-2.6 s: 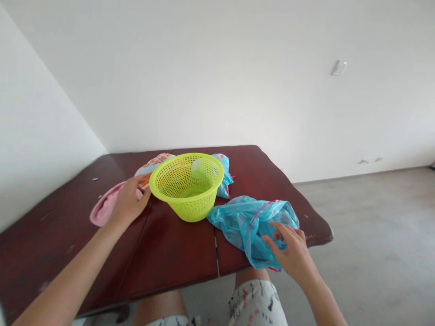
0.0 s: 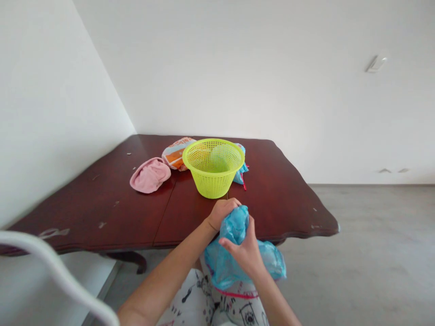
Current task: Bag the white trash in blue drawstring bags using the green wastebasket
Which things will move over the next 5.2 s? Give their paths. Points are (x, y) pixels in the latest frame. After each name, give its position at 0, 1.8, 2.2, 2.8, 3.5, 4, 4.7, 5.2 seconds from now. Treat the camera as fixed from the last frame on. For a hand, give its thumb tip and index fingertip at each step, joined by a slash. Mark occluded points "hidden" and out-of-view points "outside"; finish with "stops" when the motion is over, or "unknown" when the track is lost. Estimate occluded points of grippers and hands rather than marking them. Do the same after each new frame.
blue drawstring bag: (239, 252) (302, 226) (276, 203) (271, 175) (285, 184) stops
blue drawstring bag: (239, 164) (239, 164) (239, 164) (239, 164) (238, 153) (250, 161) (258, 184) (259, 194)
crumpled white plastic bag: hidden hidden hidden hidden hidden hidden (265, 175) (268, 185)
left hand: (242, 213)/(239, 216) (295, 200)/(298, 192) (273, 183)/(264, 163) (244, 209)/(255, 204) (235, 200)/(244, 192) (239, 203)/(246, 186) (261, 208)/(256, 198) (243, 200)/(240, 212)
right hand: (220, 238)/(241, 212) (260, 218)/(256, 228) (275, 221)/(283, 219) (274, 194)/(274, 190) (240, 172)/(241, 163) (263, 161)/(261, 167) (264, 207)/(271, 198) (255, 216)/(260, 208)

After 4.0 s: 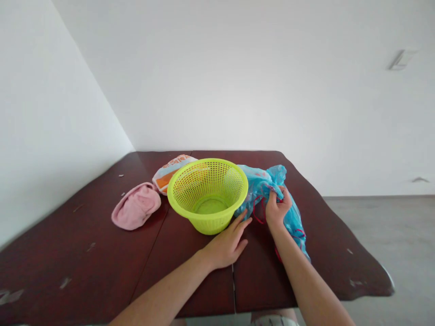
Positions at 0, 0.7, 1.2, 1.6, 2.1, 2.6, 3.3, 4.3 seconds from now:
blue drawstring bag: (257, 185) (270, 225) (272, 243) (268, 264) (266, 266) (262, 256) (263, 257) (253, 308)
crumpled white plastic bag: hidden (279, 213) (284, 230) (283, 241) (282, 248) (278, 238) (272, 239) (259, 270)
left hand: (244, 243)/(253, 219) (278, 274)/(268, 251) (249, 264)/(246, 275) (229, 251)/(238, 253) (241, 277)/(239, 253) (234, 279)/(234, 265) (233, 282)/(230, 271) (188, 283)/(208, 258)
right hand: (273, 187)/(272, 194) (281, 265)/(289, 247) (268, 282)/(275, 262) (289, 291)/(282, 290) (259, 288)/(263, 302) (278, 279)/(273, 273) (278, 283)/(271, 270) outside/(335, 310)

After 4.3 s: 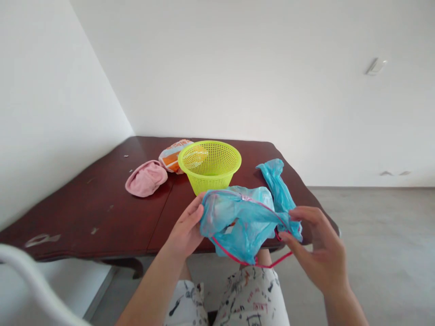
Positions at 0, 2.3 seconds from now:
blue drawstring bag: (241, 220) (264, 247)
left hand: (202, 204)/(213, 197) (208, 224)/(208, 228)

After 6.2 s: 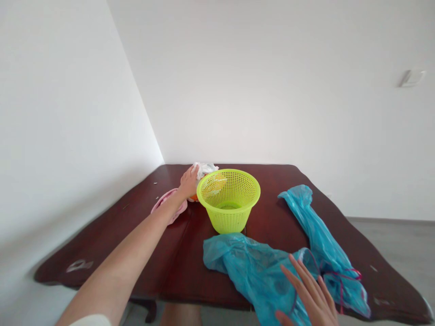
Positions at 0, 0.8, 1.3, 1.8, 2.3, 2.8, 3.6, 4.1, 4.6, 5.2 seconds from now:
blue drawstring bag: (262, 273) (260, 276) (260, 279) (261, 280) (256, 280) (222, 300) (228, 287) (188, 296) (207, 274) (305, 239)
left hand: (203, 181)/(198, 167) (215, 268)/(217, 241) (213, 257)/(215, 254) (212, 257)/(214, 254) (207, 257)/(211, 256) (204, 276)/(203, 268) (186, 230)/(178, 224) (178, 226)/(168, 238) unknown
right hand: (285, 304)/(282, 269) (283, 306)/(278, 261) (301, 316)/(286, 272) (296, 313)/(284, 270) (272, 305)/(273, 257) outside/(218, 303) outside outside outside (375, 263)/(361, 263)

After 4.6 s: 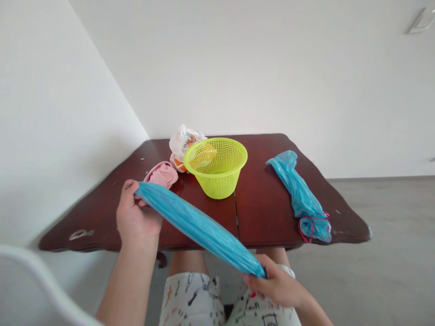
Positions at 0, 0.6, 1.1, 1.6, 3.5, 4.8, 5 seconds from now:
blue drawstring bag: (302, 197) (302, 197) (302, 197) (302, 197) (302, 197) (271, 199) (249, 206)
blue drawstring bag: (200, 228) (285, 195) (313, 147) (309, 170) hidden (304, 186) (304, 186)
right hand: (241, 280)/(248, 280) (339, 205)/(328, 207) (348, 144)/(345, 146) (317, 186)/(316, 189) unknown

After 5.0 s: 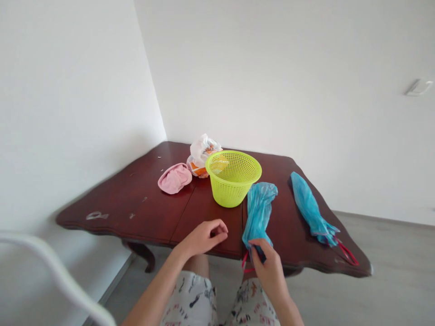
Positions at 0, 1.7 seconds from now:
blue drawstring bag: (258, 217) (256, 207)
left hand: (229, 235)/(227, 236) (205, 202)/(206, 205)
right hand: (252, 247)/(247, 246) (289, 220)/(291, 220)

